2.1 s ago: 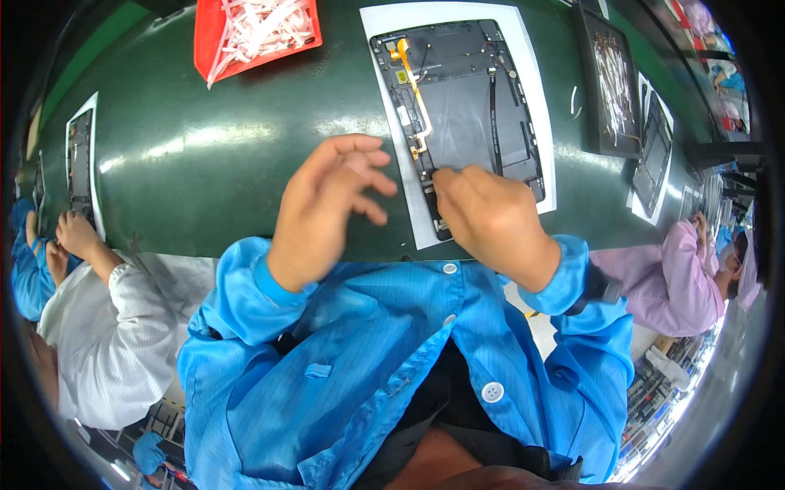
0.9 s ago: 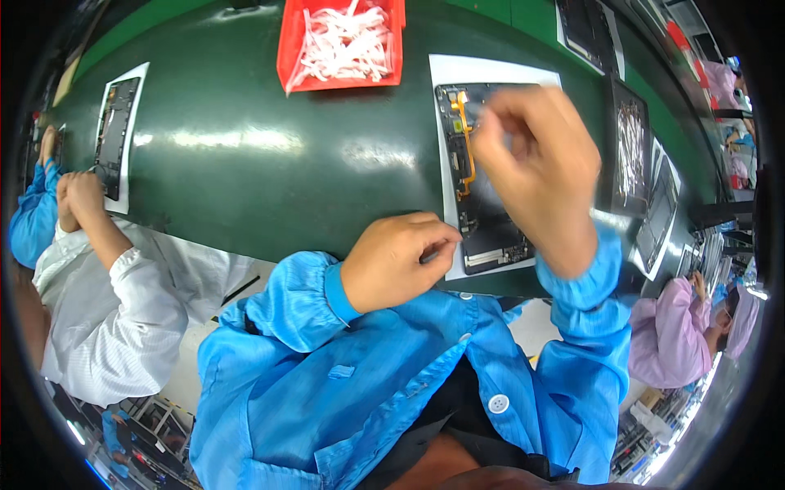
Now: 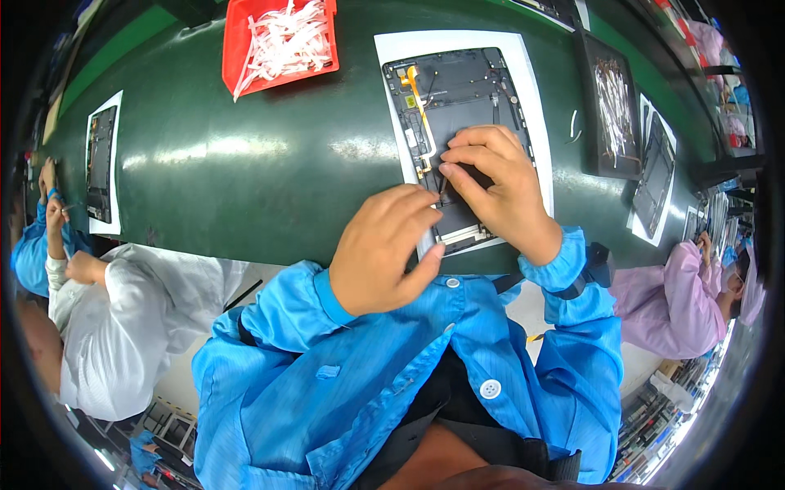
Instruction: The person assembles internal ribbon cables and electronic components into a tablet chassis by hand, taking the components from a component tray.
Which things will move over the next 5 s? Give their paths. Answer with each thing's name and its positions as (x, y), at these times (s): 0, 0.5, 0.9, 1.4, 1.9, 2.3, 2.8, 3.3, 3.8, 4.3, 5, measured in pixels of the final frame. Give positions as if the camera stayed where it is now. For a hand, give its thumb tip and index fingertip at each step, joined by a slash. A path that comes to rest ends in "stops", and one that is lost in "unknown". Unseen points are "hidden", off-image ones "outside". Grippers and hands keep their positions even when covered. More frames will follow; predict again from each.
black tablet chassis: (456, 141) (456, 141) (456, 141) (456, 141) (456, 141) (456, 141) (466, 140) (169, 146) (194, 113) (170, 116) (170, 116)
white protective sheet: (464, 137) (464, 137) (464, 137) (464, 137) (464, 137) (464, 137) (460, 131) (171, 133) (198, 111) (175, 115) (175, 115)
thin brown ribbon cable: (444, 184) (446, 183) (446, 181) (448, 170) (445, 155) (450, 151) (449, 135) (152, 166) hidden hidden hidden
black tablet chassis: (548, 10) (548, 10) (548, 10) (548, 10) (548, 10) (548, 10) (548, 10) (548, 10) outside outside (480, 139)
white protective sheet: (552, 13) (552, 13) (552, 13) (552, 13) (552, 13) (552, 13) (552, 13) (552, 13) outside outside (486, 135)
left hand: (431, 246)/(435, 210) (436, 262)/(442, 224) (444, 266)/(442, 225) (445, 267)/(445, 222) (442, 263)/(446, 219) (436, 257)/(435, 200) (415, 136)/(414, 125) (138, 164)/(136, 148) (150, 112)/(143, 111) (186, 95)/(181, 80) (441, 200)/(444, 178)
right hand: (450, 172)/(450, 159) (453, 175)/(452, 162) (452, 178)/(452, 164) (451, 174)/(456, 156) (454, 189)/(458, 139) (483, 110)/(504, 71) (504, 103)/(518, 96) (226, 126)/(238, 91) (503, 4)/outside outside (573, 148)/(579, 140)

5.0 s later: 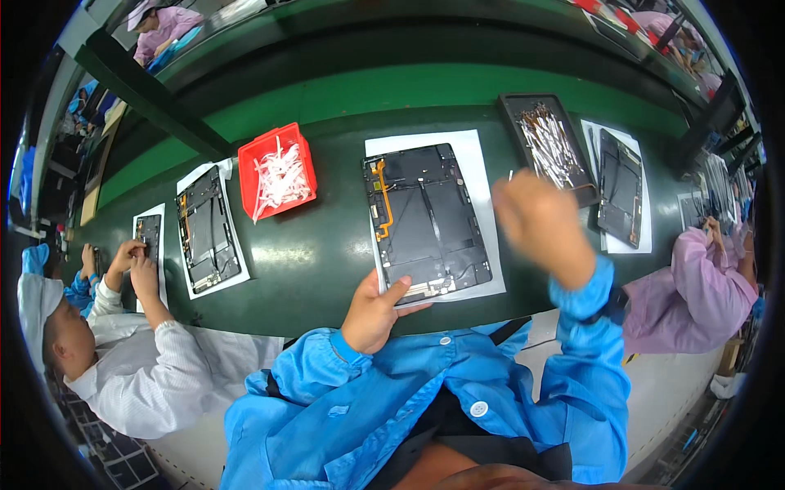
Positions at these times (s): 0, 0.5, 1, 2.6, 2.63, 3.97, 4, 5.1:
thin brown ribbon cable: hidden hidden hidden (361, 226) (362, 226) (416, 229) (415, 230) (423, 226)
left hand: (409, 276)/(413, 260) (389, 289)/(380, 262) (400, 232)/(391, 231) (349, 221)/(362, 224) (349, 221)/(362, 224) (414, 282)/(419, 277) (414, 282)/(419, 276) (406, 290)/(408, 289)
right hand: (504, 204)/(508, 195) (560, 141)/(563, 141) (567, 150)/(571, 148) (432, 268)/(410, 259) (433, 267)/(410, 258) (416, 270)/(414, 263) (416, 271)/(414, 264) (411, 282)/(412, 280)

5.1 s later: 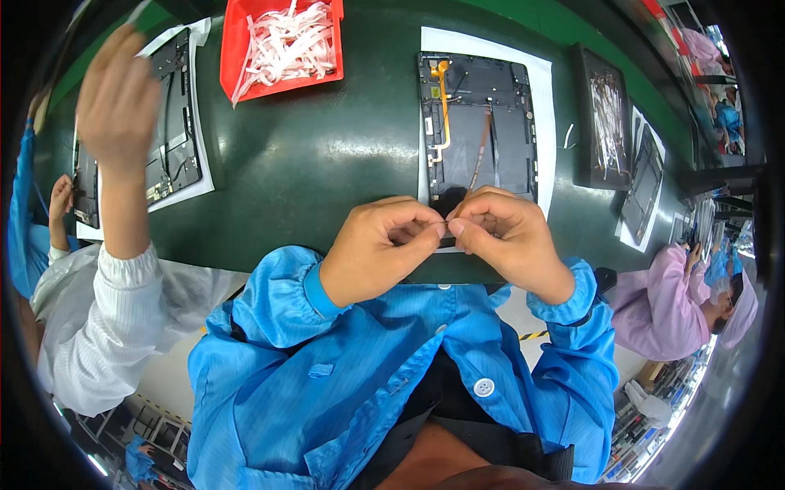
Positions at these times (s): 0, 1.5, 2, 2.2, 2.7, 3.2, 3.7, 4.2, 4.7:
thin brown ribbon cable: (480, 157) (469, 152) (468, 153) (469, 155) (457, 147) (420, 210) (437, 206) (446, 205) (439, 200)
left hand: (438, 232)/(438, 229) (425, 256)/(429, 233) (427, 256)/(430, 232) (425, 256)/(429, 231) (426, 250)/(433, 220) (411, 228)/(410, 227) (413, 228)/(423, 217) (418, 229)/(430, 217) (430, 212)/(429, 180)
right hand: (453, 226)/(450, 221) (449, 193)/(446, 202) (449, 193)/(443, 203) (449, 195)/(442, 207) (445, 193)/(438, 204) (449, 217)/(446, 191) (441, 226)/(442, 215) (365, 66)/(375, 59) (454, 210)/(450, 186)

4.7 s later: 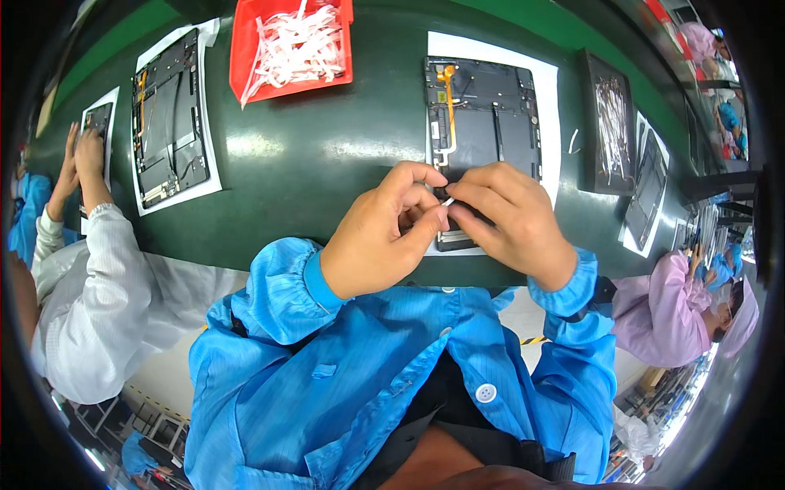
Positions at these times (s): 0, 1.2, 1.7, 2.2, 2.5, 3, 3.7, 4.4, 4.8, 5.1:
black tablet chassis: (482, 147) (482, 147) (482, 147) (482, 147) (482, 147) (482, 147) (482, 147) (473, 151) (466, 144) (450, 142)
white protective sheet: (491, 141) (491, 141) (491, 141) (491, 141) (491, 141) (491, 141) (491, 141) (478, 146) (469, 141) (456, 136)
thin brown ribbon cable: (446, 203) (456, 179) (459, 169) (462, 158) (458, 170) (459, 171) (458, 173) (453, 146) hidden hidden
left hand: (437, 215)/(436, 184) (451, 270)/(453, 223) (450, 269)/(453, 221) (445, 265)/(452, 219) (446, 268)/(452, 221) (448, 271)/(453, 223) (447, 272)/(454, 225) (395, 183)/(401, 141) (448, 164)/(436, 141) (426, 167)/(410, 130)
right hand: (461, 213)/(458, 190) (464, 177)/(468, 162) (464, 178)/(472, 156) (465, 175)/(475, 149) (469, 166)/(476, 154) (469, 161)/(477, 152) (469, 164)/(477, 148) (516, 158)/(548, 117) (503, 165)/(521, 138) (486, 172)/(498, 148)

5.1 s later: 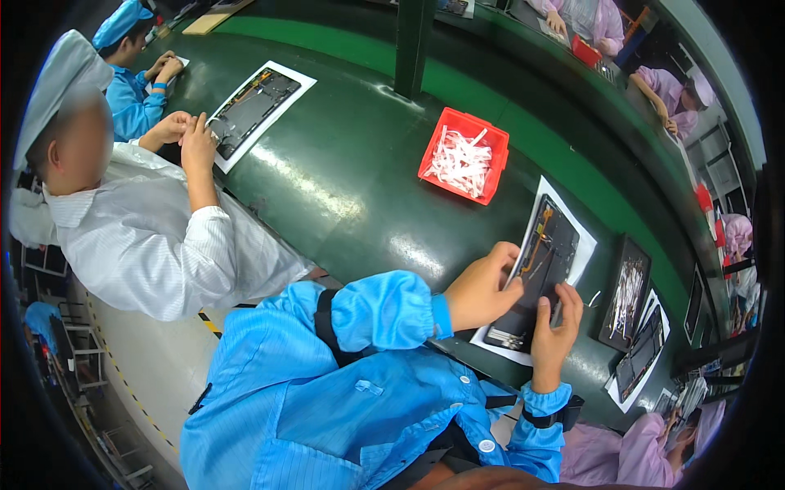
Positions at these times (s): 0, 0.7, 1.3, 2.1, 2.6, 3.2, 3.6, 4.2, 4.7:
black tablet chassis: (535, 274) (337, 143) (401, 165) stops
white protective sheet: (538, 272) (341, 151) (409, 169) stops
black tablet chassis: (639, 355) (639, 355) (646, 347) (643, 358) (632, 354) (561, 261) (567, 234) (573, 271) (567, 285)
white protective sheet: (638, 355) (638, 355) (638, 355) (637, 364) (616, 345) (557, 264) (556, 258) (566, 271) (552, 289)
left hand: (519, 282)/(518, 256) (301, 134)/(303, 125) (465, 253)/(481, 226) (633, 352)/(625, 364) (607, 357)/(614, 340) (527, 287)/(528, 269) (528, 247)/(535, 240) (536, 302)/(532, 261) (515, 290)/(526, 261)
right hand: (546, 303)/(558, 289) (614, 340)/(631, 333) (620, 390)/(629, 378) (620, 393)/(623, 390) (474, 386)/(471, 381) (461, 417)/(457, 415) (504, 415)/(500, 414) (552, 333)/(562, 318) (563, 355)/(564, 342)

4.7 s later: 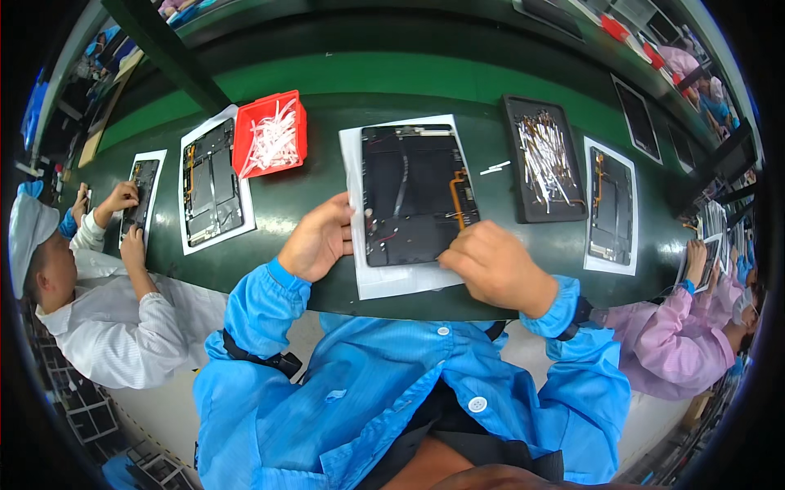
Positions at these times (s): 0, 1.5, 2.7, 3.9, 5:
black tablet chassis: (417, 194) (433, 194) stops
white protective sheet: (407, 206) (431, 189) stops
thin brown ribbon cable: hidden hidden hidden (386, 204) (414, 241)
left hand: (354, 229)/(371, 191) (421, 289)/(427, 258) (525, 267)/(525, 259) (396, 255)/(405, 252) (404, 272)/(410, 271)
right hand: (459, 271)/(445, 258) (551, 162)/(554, 162) (556, 176)/(557, 169) (415, 257)/(416, 250) (409, 269)/(408, 259)

